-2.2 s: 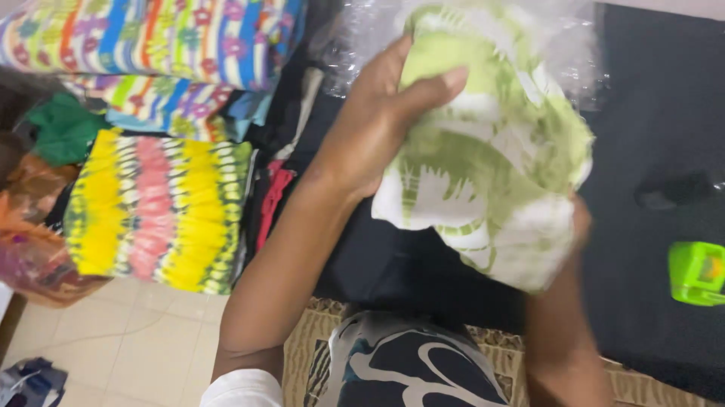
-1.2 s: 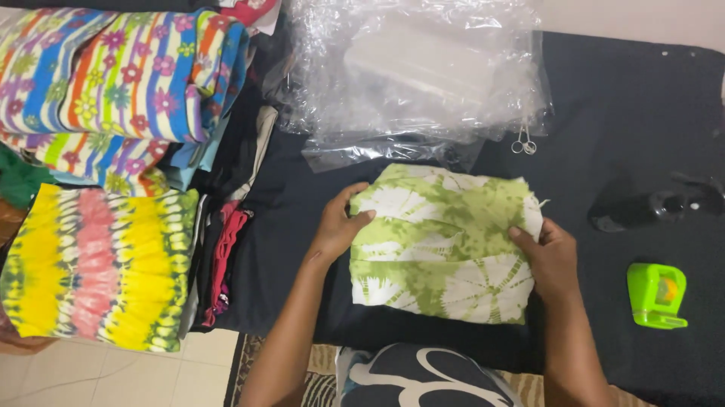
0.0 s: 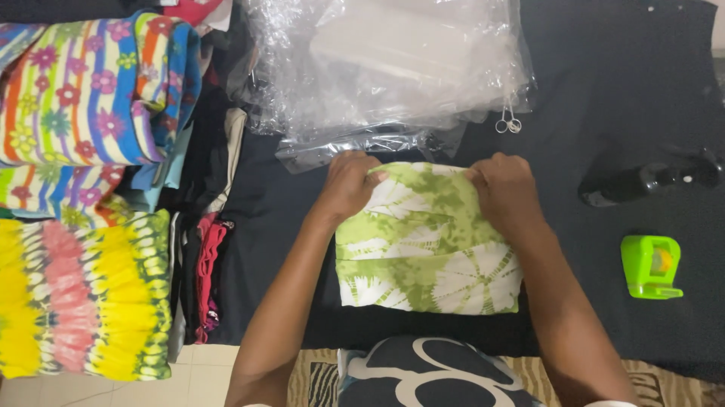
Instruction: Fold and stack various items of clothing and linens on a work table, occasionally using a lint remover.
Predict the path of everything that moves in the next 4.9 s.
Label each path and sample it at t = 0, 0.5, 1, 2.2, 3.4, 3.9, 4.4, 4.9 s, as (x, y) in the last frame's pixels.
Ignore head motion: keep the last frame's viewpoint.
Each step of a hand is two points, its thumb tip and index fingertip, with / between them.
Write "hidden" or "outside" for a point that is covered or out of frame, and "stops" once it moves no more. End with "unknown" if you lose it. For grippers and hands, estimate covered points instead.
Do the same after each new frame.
green and white tie-dye cloth: (428, 237) (433, 239) (440, 237) (427, 236) (439, 226) (432, 234) (431, 245) (430, 243)
black spray bottle: (643, 181) (643, 181) (643, 181) (643, 181) (503, 312) (574, 303) (514, 145) (430, 160)
left hand: (385, 176)/(382, 177) (380, 189)/(388, 165) (413, 218)/(400, 189) (467, 303)/(489, 278) (487, 285)/(490, 270) (489, 342)/(505, 288) (407, 189)/(403, 166) (402, 179)/(401, 175)
right hand: (466, 170)/(472, 172) (479, 190)/(482, 155) (484, 208)/(492, 178) (650, 177)/outside (490, 315)/(498, 315) (550, 270)/(548, 260) (504, 157)/(502, 147) (421, 180)/(420, 169)

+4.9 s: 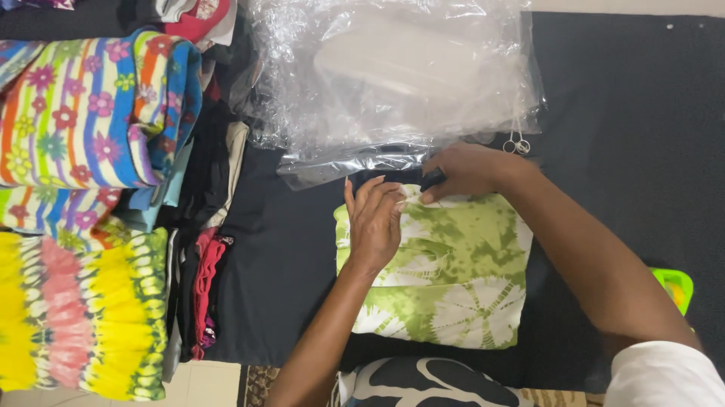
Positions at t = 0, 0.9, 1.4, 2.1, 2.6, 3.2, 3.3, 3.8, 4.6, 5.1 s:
green and white tie-dye cloth: (434, 269) (439, 267) (434, 264) (432, 262) (433, 268) (434, 255) (439, 255) (423, 239) (416, 337) (416, 337)
black spray bottle: (436, 177) (649, 181) (640, 181) (616, 189) stops
left hand: (407, 203)/(406, 198) (412, 204)/(402, 192) (364, 201)/(355, 187) (420, 235)/(401, 205) (345, 253)/(325, 242) (350, 261)/(338, 243) (342, 255)/(330, 241) (344, 247)/(339, 242) (16, 318)/(6, 305) outside
right hand: (426, 203)/(425, 191) (679, 145)/(675, 142) (677, 162)/outside (463, 234)/(471, 201) (478, 257)/(517, 222) (487, 262)/(492, 248) (494, 264)/(520, 234) (442, 248)/(460, 213) (241, 293)/(242, 283) (158, 153)/(158, 156)

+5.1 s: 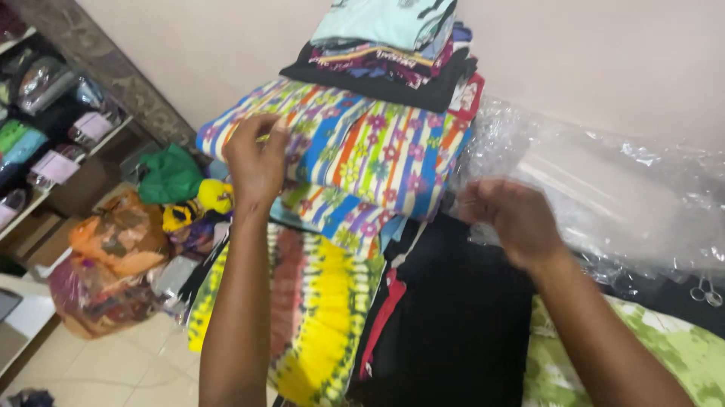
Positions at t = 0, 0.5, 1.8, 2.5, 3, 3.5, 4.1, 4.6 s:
light blue NY T-shirt: (383, 20) (399, 3) (526, 69) (624, 384) (624, 386) (620, 385) (624, 380) (637, 385)
left hand: (284, 124)/(280, 121) (329, 32)/(316, 42) unknown
right hand: (482, 182)/(473, 184) (445, 36)/(439, 38) (589, 120)/(524, 90) outside/(691, 376) outside/(712, 397) (670, 399)/(679, 402) (618, 362)/(633, 339) (700, 381)/(709, 359)

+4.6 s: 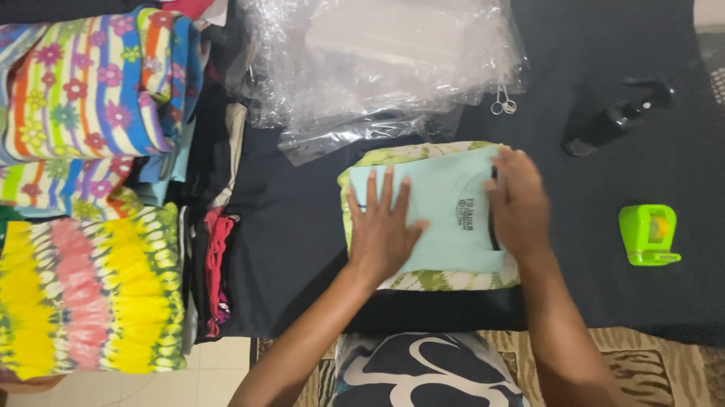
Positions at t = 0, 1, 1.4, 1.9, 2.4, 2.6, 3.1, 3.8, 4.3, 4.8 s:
black spray bottle: (612, 122) (597, 239) (524, 275) (537, 257) (528, 135) (469, 129) (417, 144) (455, 147) (583, 110) (597, 112)
left hand: (431, 227)/(410, 183) (447, 226)/(451, 218) (430, 222)/(447, 220) (472, 252)/(473, 212) (423, 216)/(424, 182) (381, 181)/(380, 165) (380, 183)/(381, 173) (381, 181)/(379, 182) (419, 199)/(412, 178) (422, 201)/(413, 178)
right hand: (492, 180)/(499, 156) (599, 187)/(577, 160) (486, 219)/(476, 232) (510, 198)/(501, 208) (509, 144)/(501, 136) (458, 143)/(455, 134) (410, 161)/(402, 148) (447, 161)/(441, 153) (571, 90)/(571, 79) (622, 82)/(638, 68)

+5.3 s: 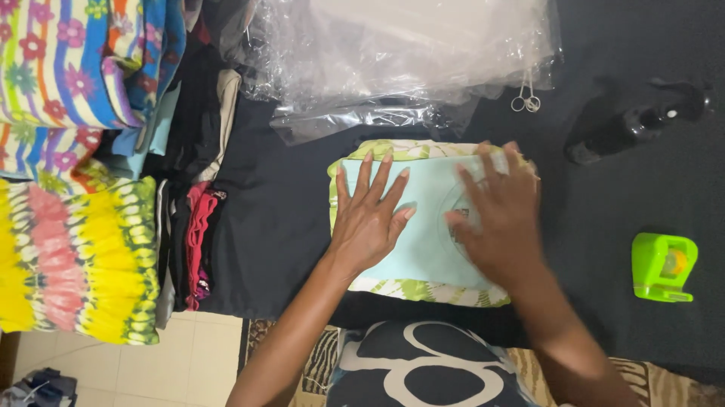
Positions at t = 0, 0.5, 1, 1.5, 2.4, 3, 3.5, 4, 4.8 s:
light blue NY T-shirt: (425, 222) (426, 222) (431, 211) (415, 180) (415, 180) (415, 180) (415, 180) (415, 180) hidden
grey printed T-shirt with green collar: hidden hidden hidden outside outside outside outside (363, 174) (413, 234)
left hand: (412, 210)/(405, 174) (355, 189)/(331, 164) (347, 201)/(339, 181) (132, 90)/(140, 72) outside outside outside (317, 164)/(316, 145) (376, 246)/(352, 188)
right hand: (452, 209)/(468, 168) (449, 218)/(478, 176) (478, 199)/(523, 164) (474, 105)/(485, 82) outside outside outside (461, 167)/(459, 127) (481, 236)/(513, 180)

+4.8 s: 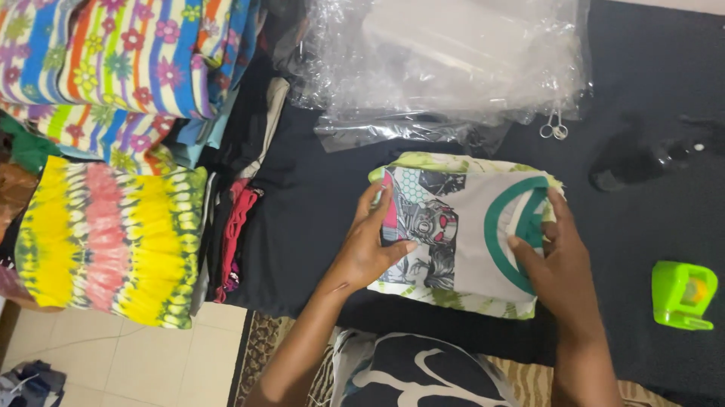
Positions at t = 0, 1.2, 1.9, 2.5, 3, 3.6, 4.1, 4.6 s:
black spray bottle: (648, 165) (648, 165) (648, 165) (636, 238) (532, 311) (556, 292) (591, 176) (452, 147)
grey printed T-shirt with green collar: (462, 230) (471, 229) (468, 231) (474, 229) (485, 228) (482, 229) (466, 230) (463, 227)
left hand: (410, 247)/(391, 190) (441, 212)/(423, 176) (489, 299)/(496, 243) (492, 286)/(503, 265) (452, 227)/(468, 222) (466, 241)/(479, 223) (443, 214)/(456, 185) (419, 175)/(419, 172)
right hand: (513, 244)/(547, 194) (476, 224)/(498, 189) (674, 149)/outside (671, 195)/(681, 178) (512, 275)/(506, 275) (535, 237)/(531, 241) (571, 185)/(567, 173) (448, 162)/(454, 151)

